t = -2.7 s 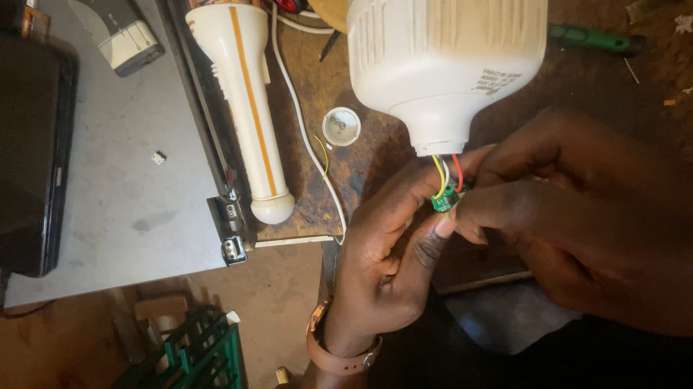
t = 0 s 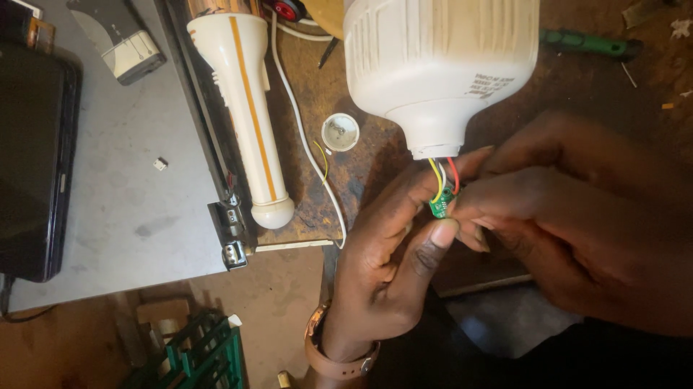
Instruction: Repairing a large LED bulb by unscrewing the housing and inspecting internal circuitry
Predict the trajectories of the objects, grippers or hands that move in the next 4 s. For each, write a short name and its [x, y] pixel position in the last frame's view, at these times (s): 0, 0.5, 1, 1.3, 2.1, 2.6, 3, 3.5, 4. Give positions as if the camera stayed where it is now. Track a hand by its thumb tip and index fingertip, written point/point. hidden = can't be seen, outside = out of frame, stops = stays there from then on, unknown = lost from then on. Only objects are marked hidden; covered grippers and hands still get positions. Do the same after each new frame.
large white LED bulb: [441, 65] [432, 72] [433, 75] [411, 74] [415, 88] stops
small round green circuit board: [443, 202] [451, 196] [451, 185] [436, 181] stops
small thin metal blade: hidden hidden [480, 196] [461, 178] [457, 184] stops
left hand: [449, 221]/[468, 154] [459, 211]/[472, 168] [457, 208]/[444, 201] [442, 200]/[439, 166] [449, 196]/[439, 170] [447, 196]/[438, 171] [446, 196]/[435, 174] stops

